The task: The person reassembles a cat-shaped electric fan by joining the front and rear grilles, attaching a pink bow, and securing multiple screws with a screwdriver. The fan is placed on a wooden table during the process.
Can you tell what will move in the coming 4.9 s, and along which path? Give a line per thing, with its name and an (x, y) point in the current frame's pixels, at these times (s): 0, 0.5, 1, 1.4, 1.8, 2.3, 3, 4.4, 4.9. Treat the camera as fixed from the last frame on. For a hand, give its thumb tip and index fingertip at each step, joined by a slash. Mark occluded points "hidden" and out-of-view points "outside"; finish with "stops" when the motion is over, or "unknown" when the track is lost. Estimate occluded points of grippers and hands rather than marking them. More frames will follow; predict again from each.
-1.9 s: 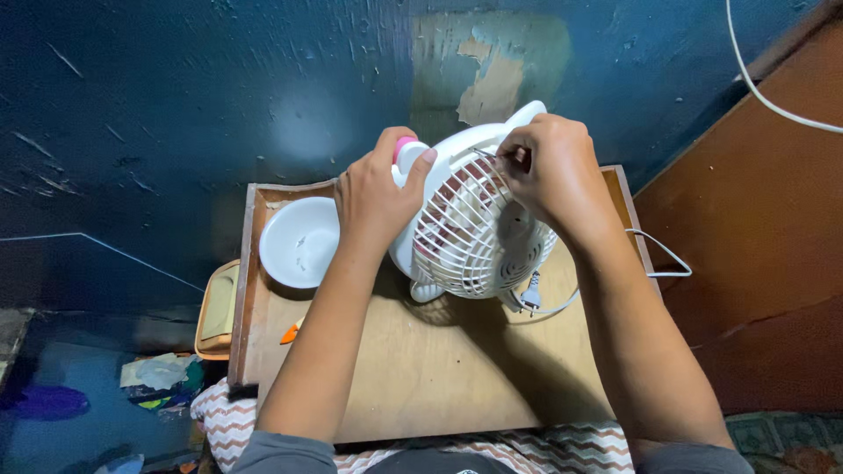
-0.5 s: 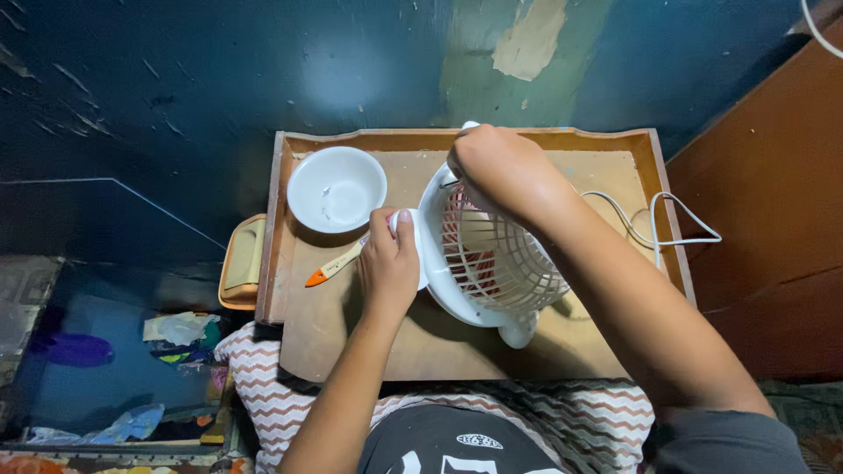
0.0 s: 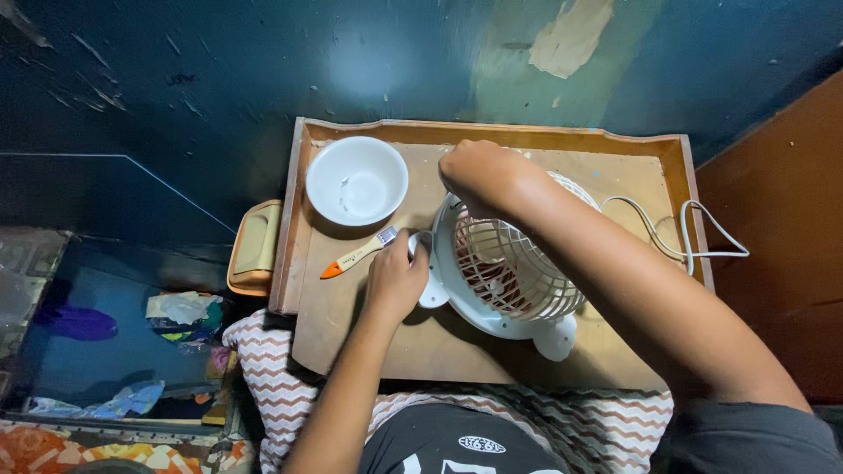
screwdriver with dark red handle: (479, 183) (470, 187) (477, 185) (479, 181) (477, 187) (476, 190) (451, 202) (475, 198) (473, 194)
left hand: (421, 244)/(414, 245) (435, 232)/(426, 213) (440, 225)/(444, 206) (443, 222)/(446, 207) (442, 222)/(445, 207) (440, 223)/(442, 204) (430, 215)/(435, 197) (439, 215)/(453, 190) (444, 216)/(453, 190)
right hand: (478, 188)/(472, 189) (475, 196)/(454, 177) (476, 187)/(472, 170) (480, 186)/(478, 175) (478, 189)/(473, 178) (477, 193)/(471, 180) (444, 214)/(460, 190) (463, 204)/(471, 188) (462, 209)/(471, 187)

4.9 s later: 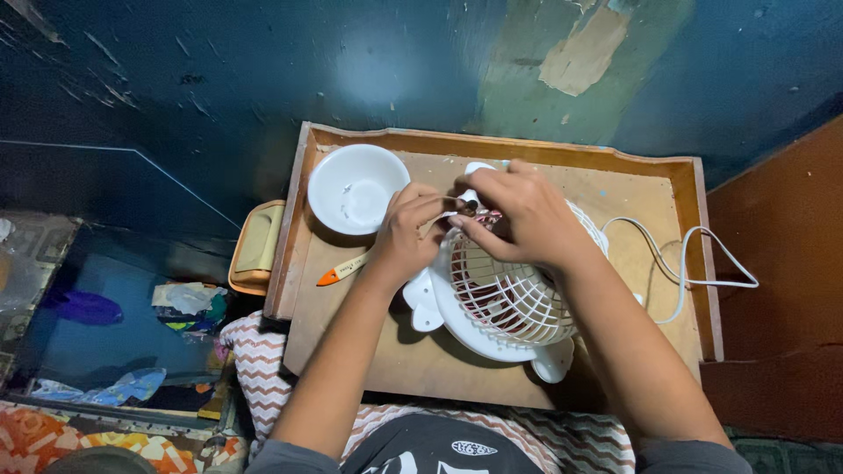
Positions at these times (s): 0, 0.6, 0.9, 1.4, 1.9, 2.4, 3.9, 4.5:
screwdriver with dark red handle: (472, 209) (476, 209) (474, 212) (471, 211) (468, 213) (465, 218) (454, 227) (461, 223)
left hand: (443, 228)/(453, 202) (447, 225)/(454, 203) (441, 235)/(459, 202) (436, 225)/(452, 199) (435, 230)/(452, 216) (428, 210)/(435, 195) (416, 255)/(442, 222) (425, 248)/(442, 220)
right hand: (459, 225)/(470, 202) (457, 218)/(475, 200) (455, 218)/(484, 207) (466, 219)/(464, 199) (449, 215)/(467, 205) (478, 227)/(471, 199) (466, 229)/(469, 229) (471, 224)/(484, 222)

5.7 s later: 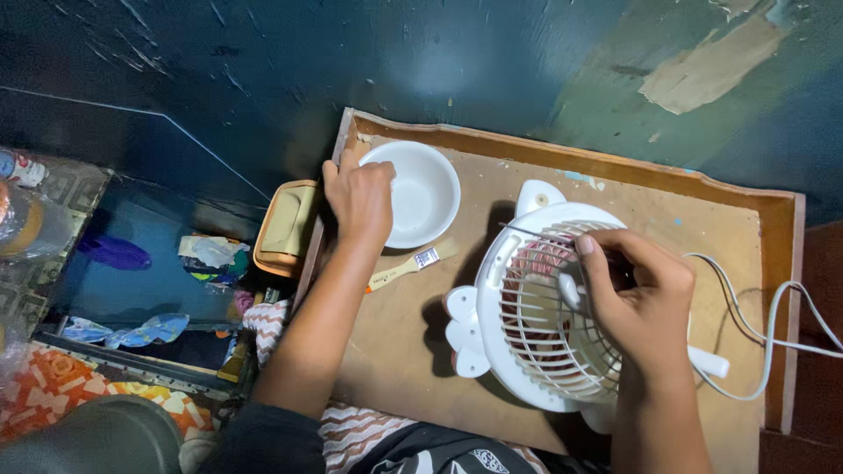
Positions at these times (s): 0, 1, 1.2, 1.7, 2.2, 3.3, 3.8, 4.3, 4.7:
white cat-shaped electric fan: (558, 305) (576, 294) (580, 293) (579, 290) (580, 296) (576, 300) (573, 302) (579, 303) (581, 304)
screwdriver with dark red handle: (577, 246) (693, 235) (694, 236) (688, 241) (690, 246) (706, 189) (661, 115) (607, 167) (604, 165)
left hand: (384, 175)/(388, 181) (525, 185)/(533, 181) (543, 190)/(553, 186) (540, 194)/(553, 190) (536, 196)/(548, 195) (540, 201)/(546, 178) (541, 204)/(552, 185) (534, 207)/(554, 180) (532, 208)/(553, 180)
right hand: (585, 243)/(587, 245) (716, 233)/(691, 239) (716, 233)/(695, 242) (710, 239)/(689, 245) (711, 243)/(692, 250) (719, 191)/(721, 180) (644, 105)/(655, 99) (599, 156)/(609, 162) (596, 158)/(605, 163)

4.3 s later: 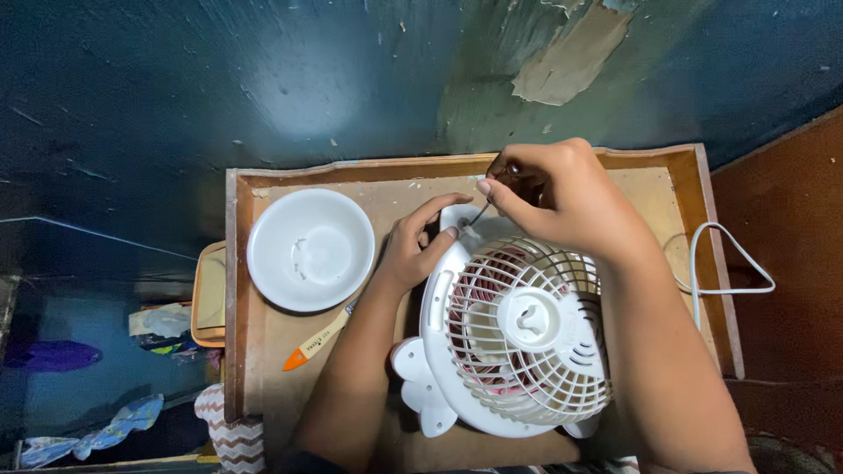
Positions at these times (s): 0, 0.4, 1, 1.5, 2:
right hand: (484, 184)/(497, 185) (481, 186)/(494, 186) (482, 189)/(495, 190) (466, 193)/(496, 183) (461, 193)/(492, 177)

